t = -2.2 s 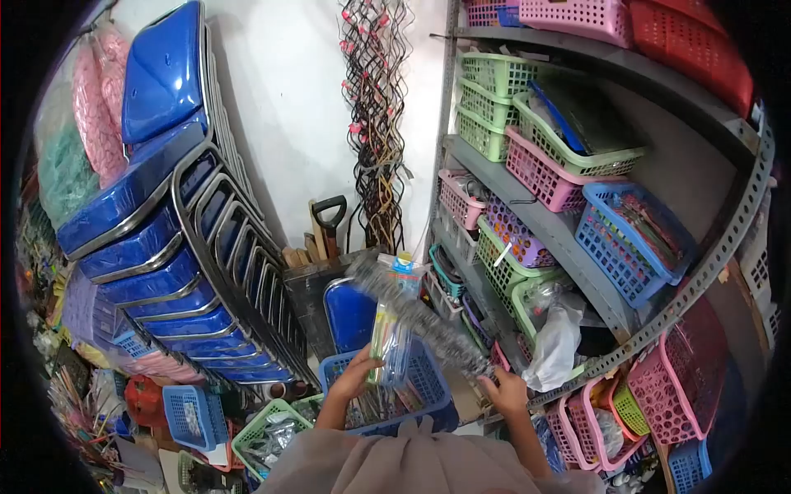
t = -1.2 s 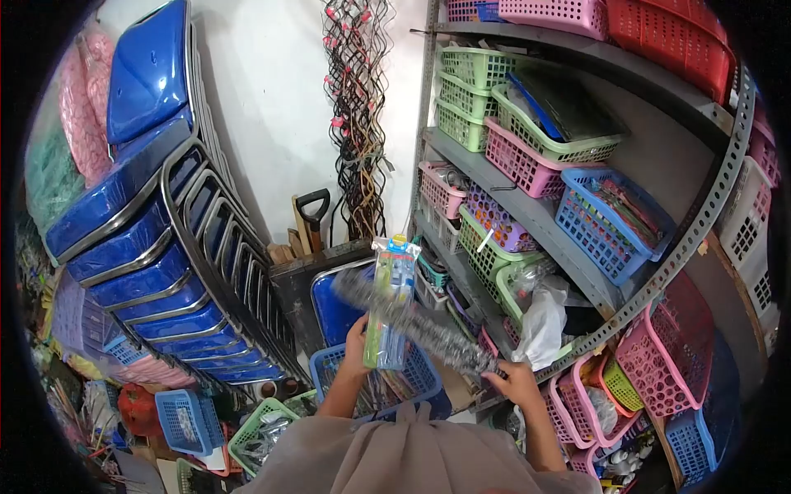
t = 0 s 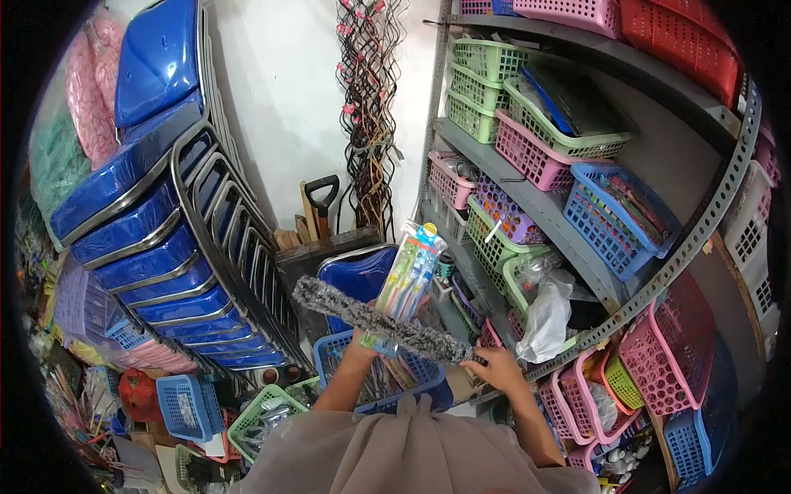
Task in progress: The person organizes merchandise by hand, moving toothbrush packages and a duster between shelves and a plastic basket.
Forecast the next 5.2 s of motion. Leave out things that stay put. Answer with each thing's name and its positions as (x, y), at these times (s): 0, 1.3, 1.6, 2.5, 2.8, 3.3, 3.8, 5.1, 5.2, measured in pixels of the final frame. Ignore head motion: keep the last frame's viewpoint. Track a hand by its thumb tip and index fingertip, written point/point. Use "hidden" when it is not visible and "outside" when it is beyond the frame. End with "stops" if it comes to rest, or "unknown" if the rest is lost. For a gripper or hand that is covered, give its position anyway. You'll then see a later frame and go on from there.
grey fluffy duster: (387, 327) (393, 316) (476, 262) (434, 302) (411, 318) (383, 336) (391, 306) (384, 354) (398, 354)
toothbrush packs, blue, green and pink: (404, 288) (396, 291) (404, 307) (409, 322) (405, 313) (396, 309) (383, 309) (338, 331) (357, 328)
left hand: (380, 295)/(405, 288) (379, 296)/(399, 289) (403, 316)/(406, 303) (386, 323)/(409, 327) (371, 310)/(395, 305) (372, 311)/(391, 307) (360, 307)/(380, 303) (318, 333)/(341, 321) (336, 328)/(359, 320)
right hand: (464, 361)/(480, 357) (467, 369)/(480, 370) (501, 349)/(501, 358) (490, 358)/(502, 361) (476, 368)/(488, 369) (459, 371)/(471, 373) (447, 367)/(460, 369) (416, 356)/(422, 344) (408, 346)/(408, 345)

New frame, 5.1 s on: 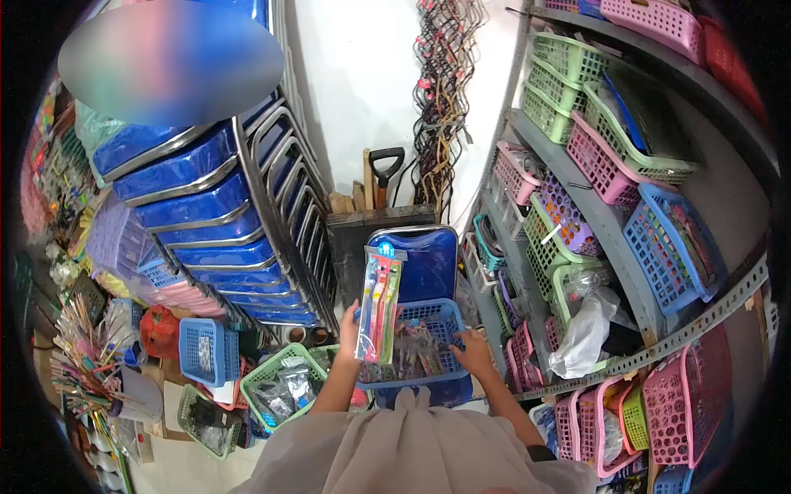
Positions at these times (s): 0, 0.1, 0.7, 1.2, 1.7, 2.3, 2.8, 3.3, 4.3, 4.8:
grey fluffy duster: (418, 336) (432, 338) (432, 338) (432, 338) (432, 338) (432, 338) (432, 338) (432, 338) (413, 337) (446, 325)
toothbrush packs, blue, green and pink: (379, 305) (400, 306) (564, 255) (692, 207) (677, 221) (675, 224) hidden hidden hidden hidden
left hand: (359, 303)/(385, 295) (379, 302)/(403, 297) (537, 289)/(547, 279) (539, 280)/(549, 266) (516, 276)/(525, 266) (507, 281)/(516, 273) (475, 289)/(483, 279) (436, 299)/(442, 293) (426, 369)/(422, 368) (432, 362)/(425, 365)
right hand: (450, 345)/(458, 334) (446, 333)/(446, 332) (568, 303)/(580, 286) (706, 227)/(714, 218) (687, 260)/(693, 253) (670, 217)/(679, 208) (666, 210)/(673, 215) (519, 243)/(523, 241) (459, 357)/(463, 353) (476, 368)/(481, 367)

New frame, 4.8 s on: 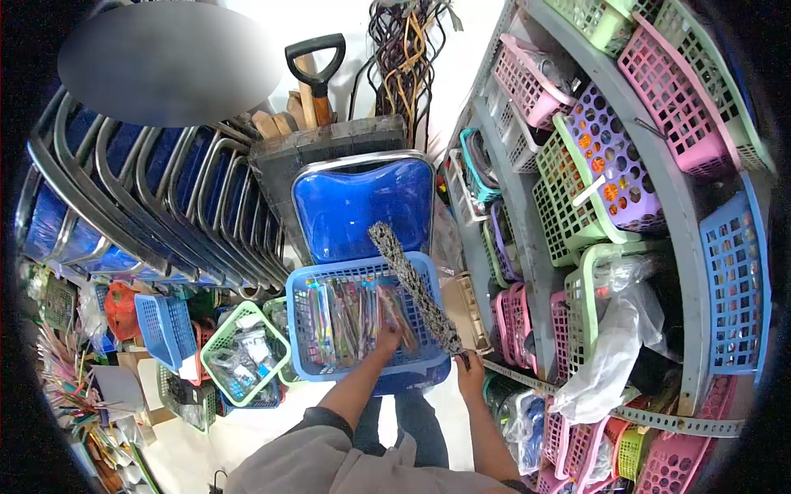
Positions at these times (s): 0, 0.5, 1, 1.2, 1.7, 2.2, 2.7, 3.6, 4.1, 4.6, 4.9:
grey fluffy duster: (418, 291) (418, 272) (388, 293) (397, 304) (376, 359) (382, 356) (396, 347) (342, 368) (378, 337) (461, 317) (425, 356)
toothbrush packs, pink and green: (394, 314) (361, 312) (332, 326) (340, 323) (339, 321) (332, 321) (323, 335) (326, 308) (336, 303) (341, 325) (369, 350)
left hand: (401, 329)/(393, 331) (344, 334)/(347, 309) (320, 369)/(320, 308) (321, 370)/(329, 310) (300, 361)/(337, 328) (268, 318)/(328, 309) (251, 323)/(317, 324) (257, 313)/(328, 296) (293, 318)/(335, 292) (314, 334)/(356, 313) (351, 380)/(367, 326)
right hand: (455, 359)/(461, 356) (459, 365)/(462, 362) (472, 395)/(490, 379) (486, 412)/(510, 398) (502, 436)/(525, 429) (493, 439)/(515, 429) (487, 449)/(502, 435) (463, 449)/(477, 434) (473, 444)/(489, 435) (513, 435)/(518, 437) (516, 435)/(529, 427)

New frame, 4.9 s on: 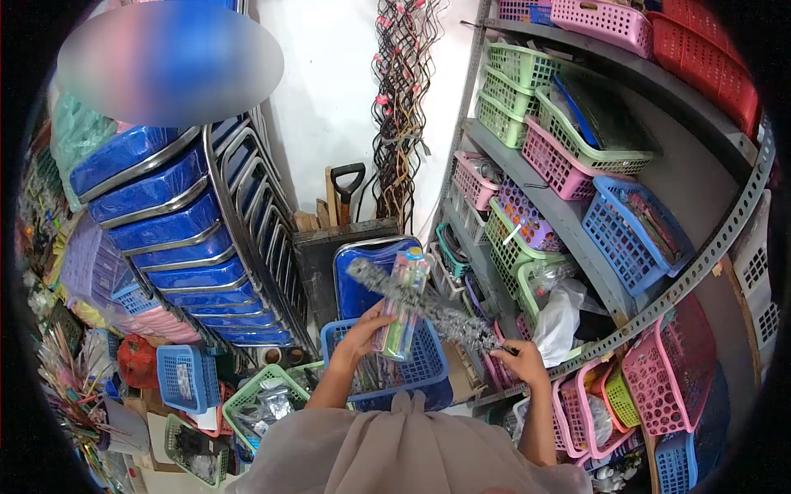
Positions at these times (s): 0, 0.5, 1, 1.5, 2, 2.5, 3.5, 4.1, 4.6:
grey fluffy duster: (430, 310) (426, 303) (446, 288) (411, 323) (398, 324) (417, 301) (423, 294) (386, 354) hidden
toothbrush packs, pink and green: (403, 305) (391, 306) (386, 307) (392, 297) (394, 296) (394, 293) (356, 308) (341, 328) (434, 297)
left hand: (396, 318)/(400, 298) (361, 304)/(383, 300) (357, 296)/(392, 289) (350, 298)/(388, 285) (353, 288)/(394, 282) (356, 287)/(394, 281) (333, 305)/(360, 297) (314, 328)/(344, 317) (424, 309)/(428, 291)
right hand: (494, 353)/(503, 354) (487, 358)/(493, 355) (491, 356)/(499, 356) (480, 370)/(489, 369) (473, 371)/(479, 372) (468, 369)/(475, 369) (459, 350)/(466, 354) (419, 368)/(422, 358) (437, 318)/(435, 306)

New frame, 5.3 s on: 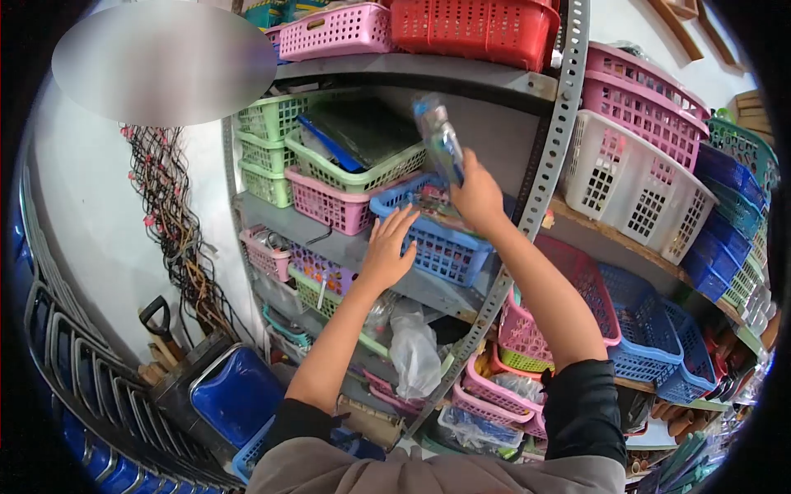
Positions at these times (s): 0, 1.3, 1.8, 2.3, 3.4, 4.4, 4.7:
grey fluffy duster: hidden hidden (288, 451) (291, 456) (302, 428) (250, 374) (260, 372)
toothbrush packs, pink and green: (441, 146) (456, 206) stops
toothbrush packs, red and pink: hidden hidden hidden hidden (307, 456) (258, 424) (265, 425)
left hand: (412, 241)/(417, 214) (405, 255)/(404, 223) (273, 402)/(268, 389) (301, 473)/(301, 476) (330, 458)/(318, 465) (259, 439)/(254, 425) (278, 442)/(259, 418)
right hand: (456, 183)/(466, 157) (396, 176)/(396, 170) (268, 386)/(280, 382) (335, 452)/(335, 444) (348, 447)/(348, 440) (324, 423)/(326, 419) (342, 412)/(347, 402)

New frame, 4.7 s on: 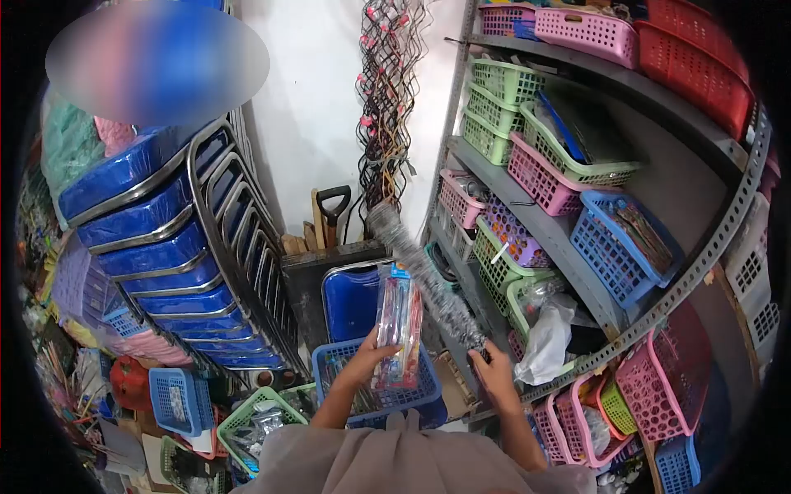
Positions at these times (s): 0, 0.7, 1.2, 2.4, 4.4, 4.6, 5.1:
grey fluffy duster: (430, 282) (409, 324) (407, 316) (392, 334) (464, 310) (500, 268) (437, 315)
toothbrush packs, red and pink: (398, 329) (406, 331) (398, 321) (406, 320) (432, 329) (444, 331) (422, 324)
left hand: (400, 348)/(394, 321) (393, 352)/(404, 331) (369, 311)/(397, 313) (384, 315)/(411, 306) (437, 326)/(454, 315) (436, 317)/(449, 311) (408, 323)/(417, 311)
right hand: (469, 354)/(477, 349) (476, 361)/(491, 353) (462, 369)/(481, 367) (450, 384)/(469, 382) (506, 373)/(506, 373) (510, 352)/(503, 366) (490, 360)/(505, 352)

